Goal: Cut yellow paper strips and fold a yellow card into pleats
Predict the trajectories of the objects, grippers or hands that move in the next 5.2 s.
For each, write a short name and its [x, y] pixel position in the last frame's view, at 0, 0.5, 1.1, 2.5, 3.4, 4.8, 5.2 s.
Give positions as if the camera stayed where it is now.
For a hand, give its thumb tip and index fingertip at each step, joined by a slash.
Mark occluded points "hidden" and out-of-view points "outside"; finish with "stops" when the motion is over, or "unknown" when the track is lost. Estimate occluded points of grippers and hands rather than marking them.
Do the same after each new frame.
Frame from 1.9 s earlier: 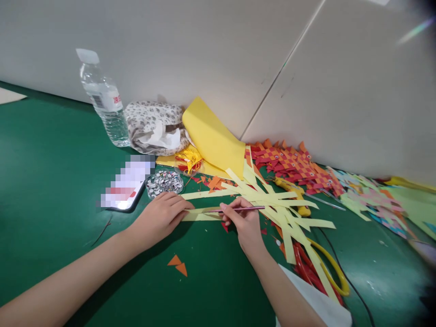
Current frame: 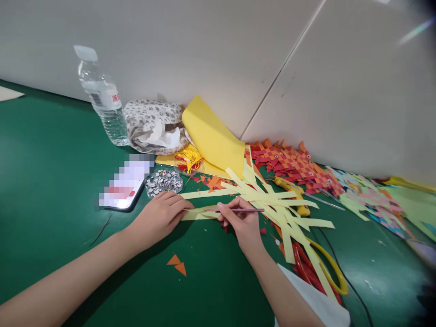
purple craft knife: [235, 211] [232, 210] [243, 212] [209, 241] [220, 233] [248, 215] [240, 212]
right hand: [219, 204]/[227, 213] [216, 204]/[225, 213] [227, 205]/[232, 215] [195, 238]/[187, 226] [207, 224]/[201, 221] [237, 200]/[234, 214] [218, 208]/[226, 216]

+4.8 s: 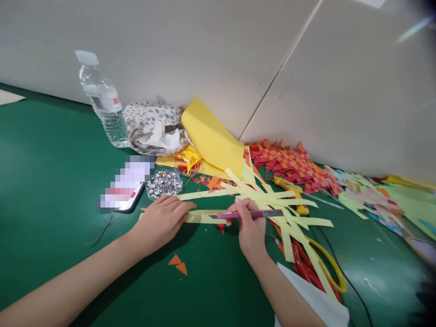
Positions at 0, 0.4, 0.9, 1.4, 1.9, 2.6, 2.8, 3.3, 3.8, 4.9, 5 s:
purple craft knife: [247, 214] [239, 212] [226, 210] [229, 208] [237, 209] [230, 208] [234, 208] [236, 210] [227, 211] stops
right hand: [237, 200]/[234, 214] [218, 208]/[226, 215] [210, 209]/[216, 213] [215, 206]/[221, 213] [222, 204]/[229, 212] [216, 206]/[223, 214] [220, 204]/[226, 213] [220, 205]/[226, 213] [211, 209]/[217, 216] stops

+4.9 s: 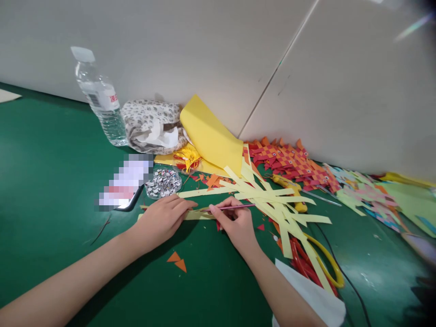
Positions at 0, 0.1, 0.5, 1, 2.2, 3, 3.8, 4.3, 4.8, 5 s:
purple craft knife: [228, 208] [228, 208] [234, 207] [227, 212] [229, 209] [225, 208] [234, 207] [240, 206] [244, 206] [246, 206]
folded pale yellow paper strip: [182, 215] [182, 215] [182, 215] [174, 216] [172, 218] stops
right hand: [210, 207]/[217, 213] [212, 206]/[218, 214] [218, 204]/[224, 213] [209, 211]/[217, 218] [212, 208]/[219, 215] [210, 207]/[217, 215] [220, 204]/[227, 212] [226, 203]/[233, 211] [230, 203]/[236, 212] [230, 202]/[237, 211]

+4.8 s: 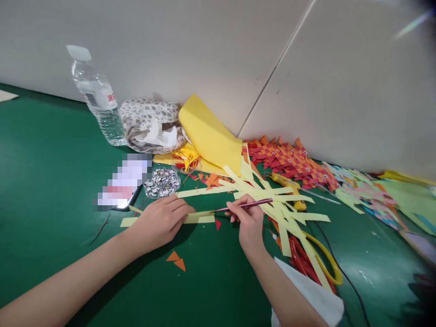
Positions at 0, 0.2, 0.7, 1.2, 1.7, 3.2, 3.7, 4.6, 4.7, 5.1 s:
purple craft knife: [243, 205] [245, 205] [230, 207] [224, 209] [235, 205] [245, 205] [243, 204] [227, 209] [232, 207] [237, 205]
right hand: [229, 202]/[235, 211] [229, 201]/[236, 210] [214, 206]/[222, 213] [207, 210]/[214, 215] [221, 203]/[228, 211] [228, 202]/[235, 211] [227, 201]/[235, 209] [211, 208]/[219, 215] [216, 204]/[224, 213] [222, 202]/[229, 210]

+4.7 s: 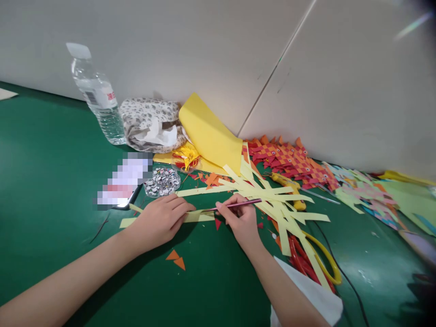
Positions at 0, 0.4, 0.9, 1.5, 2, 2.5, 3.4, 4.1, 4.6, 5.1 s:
purple craft knife: [232, 206] [237, 204] [234, 206] [230, 210] [229, 208] [241, 205] [241, 202] [248, 200] [240, 201] [247, 202]
right hand: [216, 204]/[224, 212] [222, 201]/[229, 210] [216, 205]/[224, 214] [212, 210]/[219, 215] [212, 207]/[219, 214] [224, 201]/[230, 210] [224, 199]/[231, 206] [234, 196]/[240, 204] [225, 199]/[232, 206] [231, 198]/[236, 206]

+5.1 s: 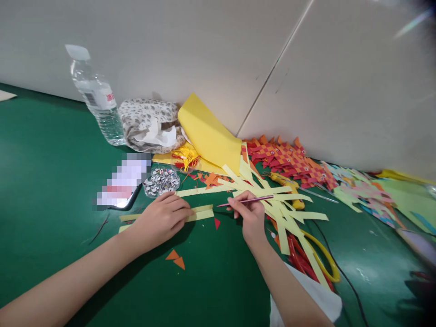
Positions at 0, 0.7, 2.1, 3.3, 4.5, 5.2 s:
purple craft knife: [245, 202] [248, 201] [215, 219] [221, 222] [277, 200] [223, 134]
folded pale yellow paper strip: [168, 217] [168, 217] [175, 222] [186, 218] hidden hidden
large yellow card sheet: [208, 134] [208, 134] [208, 134] [208, 134] [208, 134] [198, 124]
left hand: [187, 215]/[193, 217] [187, 214]/[193, 216] [180, 224]/[180, 222] [188, 218]/[192, 223] [187, 212]/[192, 211] [182, 214]/[197, 203]
right hand: [229, 197]/[235, 205] [232, 196]/[238, 204] [207, 218]/[202, 222] [204, 225]/[208, 220] [264, 181]/[276, 183] [224, 142]/[217, 135]

